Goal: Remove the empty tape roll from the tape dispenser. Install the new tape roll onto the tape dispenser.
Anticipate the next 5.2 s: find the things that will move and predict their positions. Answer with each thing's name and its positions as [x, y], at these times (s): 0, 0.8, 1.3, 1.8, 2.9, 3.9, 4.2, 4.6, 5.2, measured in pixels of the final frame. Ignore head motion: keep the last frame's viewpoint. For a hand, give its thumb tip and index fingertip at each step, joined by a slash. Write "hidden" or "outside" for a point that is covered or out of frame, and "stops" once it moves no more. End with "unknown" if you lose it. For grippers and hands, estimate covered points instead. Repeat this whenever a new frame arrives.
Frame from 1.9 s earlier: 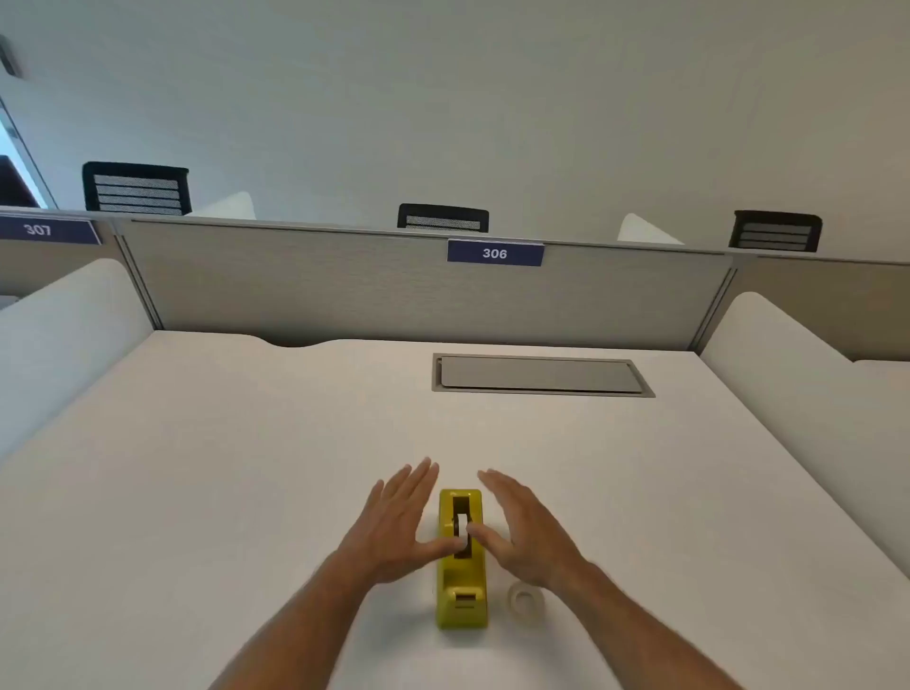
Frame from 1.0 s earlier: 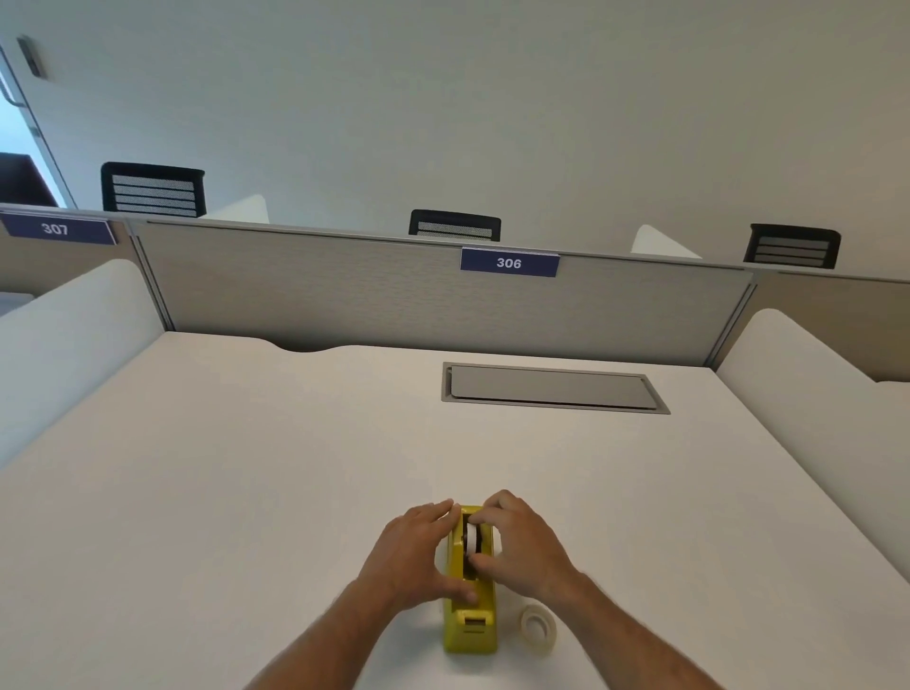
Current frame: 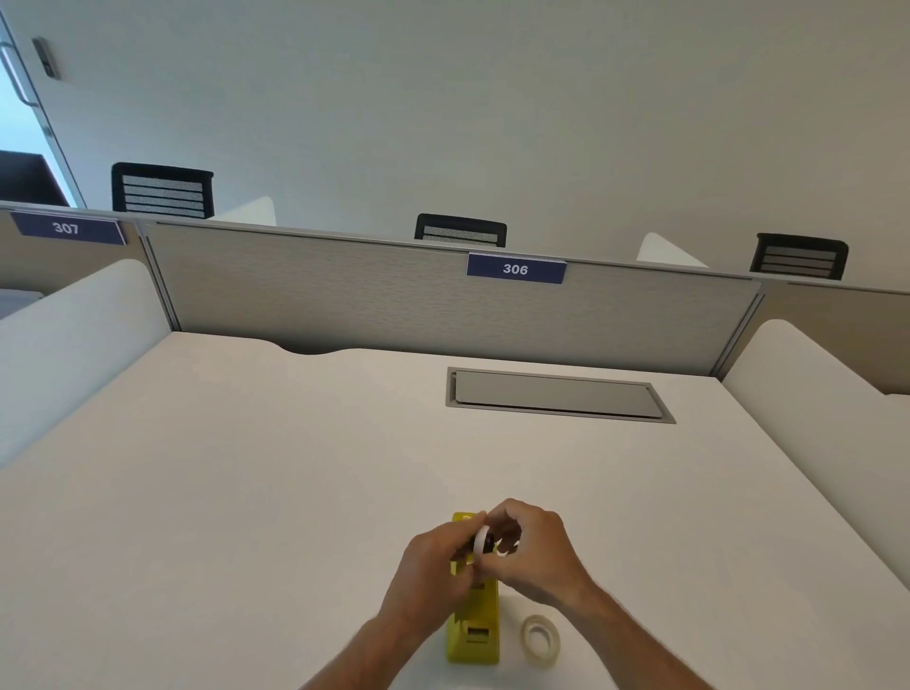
empty white tape roll: [483, 542] [489, 554] [486, 561] [490, 560] [535, 583] hidden hidden hidden hidden
full clear tape roll: [540, 639] [540, 639] [540, 639] [540, 639] [540, 639] [519, 577] [510, 565] [507, 566] [502, 564]
black dispenser spindle: [492, 542] [491, 553] [489, 560] [491, 560] [476, 552] [489, 566] stops
left hand: [478, 566]/[489, 513] [494, 567]/[498, 536] [499, 572]/[501, 544] [490, 565]/[506, 539] [480, 572]/[475, 544] [498, 591]/[492, 562] [500, 591]/[500, 557] [491, 579]/[504, 549] [482, 577]/[494, 547]
right hand: [475, 568]/[481, 533] [484, 562]/[482, 541] [483, 569]/[485, 551] [485, 571]/[491, 555] [547, 580]/[540, 575] [508, 612]/[511, 563] [503, 596]/[500, 547] [501, 592]/[498, 544] [493, 596]/[495, 544]

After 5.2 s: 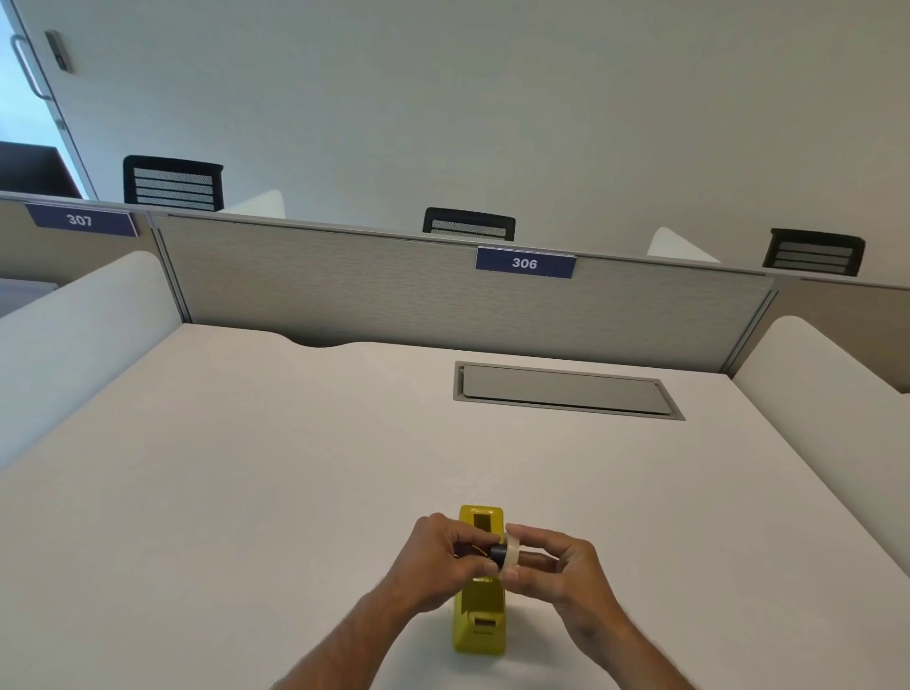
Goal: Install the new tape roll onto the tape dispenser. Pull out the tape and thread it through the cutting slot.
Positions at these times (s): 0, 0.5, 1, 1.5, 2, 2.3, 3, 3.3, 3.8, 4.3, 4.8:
full clear tape roll: [510, 556] [497, 555] [486, 540] [486, 541] [486, 550] stops
black dispenser spindle: [499, 555] [489, 553] [478, 540] [478, 541] [478, 549] stops
left hand: [489, 569]/[502, 540] [484, 564]/[505, 543] [476, 565]/[471, 504] [482, 589]/[466, 500] [481, 591]/[467, 500] [482, 577]/[478, 509] [488, 567]/[485, 519] [491, 567]/[486, 523] stops
right hand: [501, 588]/[502, 537] [489, 586]/[492, 536] [476, 564]/[478, 522] [480, 563]/[479, 517] [479, 573]/[477, 525] [481, 564]/[479, 529] [487, 553]/[479, 537] [486, 555]/[480, 544] [485, 559]/[480, 537] [487, 550]/[482, 545] [485, 553]/[481, 545]

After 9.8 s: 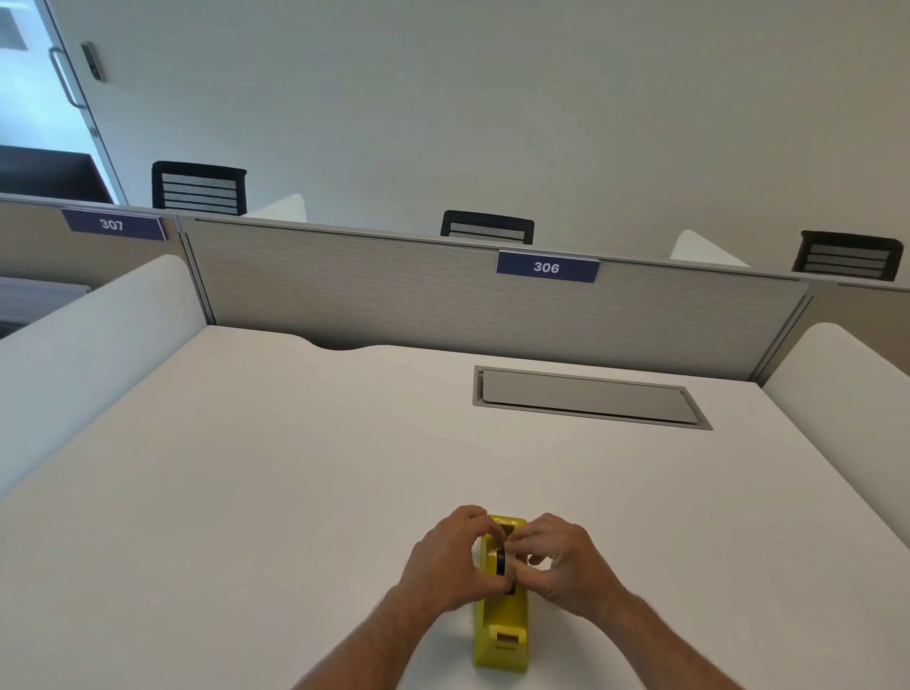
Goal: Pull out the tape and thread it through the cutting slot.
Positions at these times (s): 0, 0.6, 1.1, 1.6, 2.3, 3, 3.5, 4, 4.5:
right hand: [510, 561]/[504, 555] [511, 557]/[503, 551] [512, 553]/[504, 551] [511, 559]/[506, 553] [511, 550]/[511, 554] [508, 531]/[512, 538] [513, 537]/[510, 544] [511, 542]/[513, 555] [505, 553]/[506, 554]

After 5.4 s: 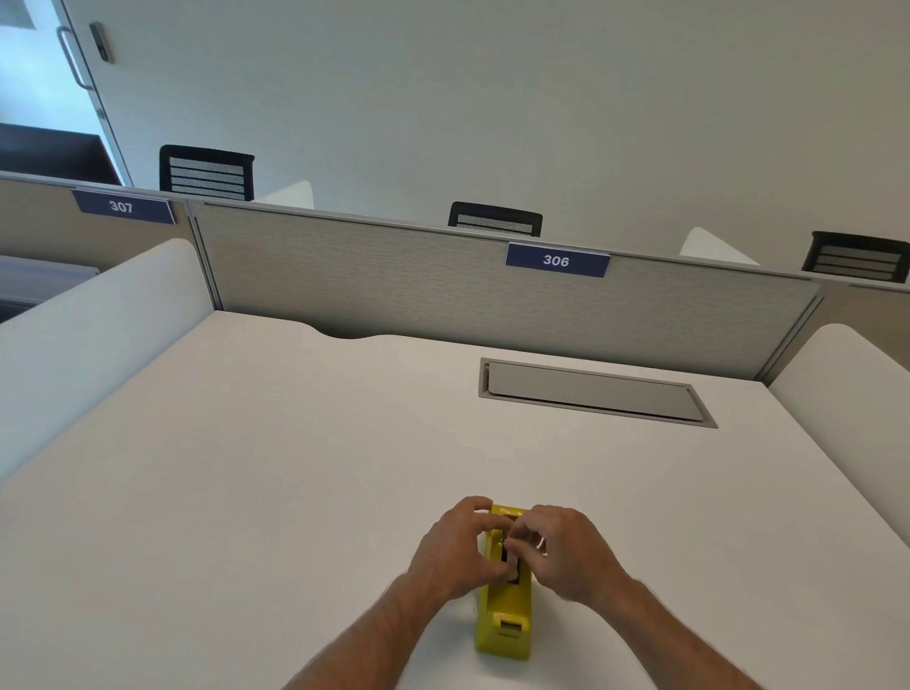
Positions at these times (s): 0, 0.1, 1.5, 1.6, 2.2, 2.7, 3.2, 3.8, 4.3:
left hand: [520, 572]/[516, 520] [520, 570]/[517, 521] [521, 568]/[516, 524] [522, 568]/[515, 524] [522, 569]/[516, 526] [522, 567]/[516, 526] [521, 568]/[518, 525] [518, 576]/[516, 519] [495, 572]/[503, 514]
right hand: [509, 544]/[513, 544] [508, 552]/[513, 552] [511, 548]/[514, 552] [511, 548]/[513, 552] [513, 552]/[513, 550] [515, 551]/[516, 552] [513, 534]/[519, 539] [517, 520]/[522, 528] [520, 541]/[522, 551]

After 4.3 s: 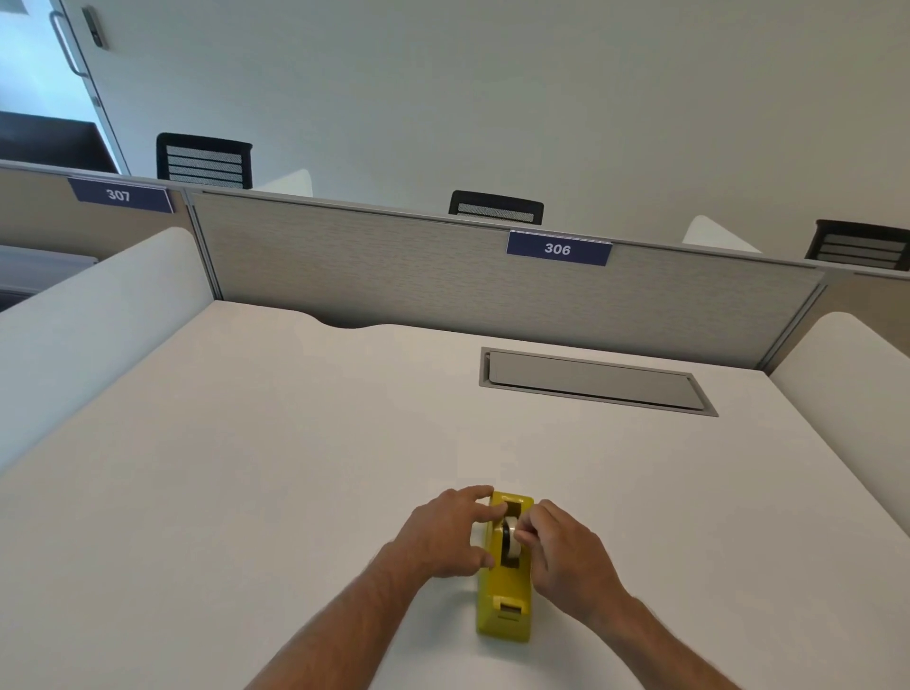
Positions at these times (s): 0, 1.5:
right hand: [521, 527]/[523, 537] [511, 618]/[518, 621]

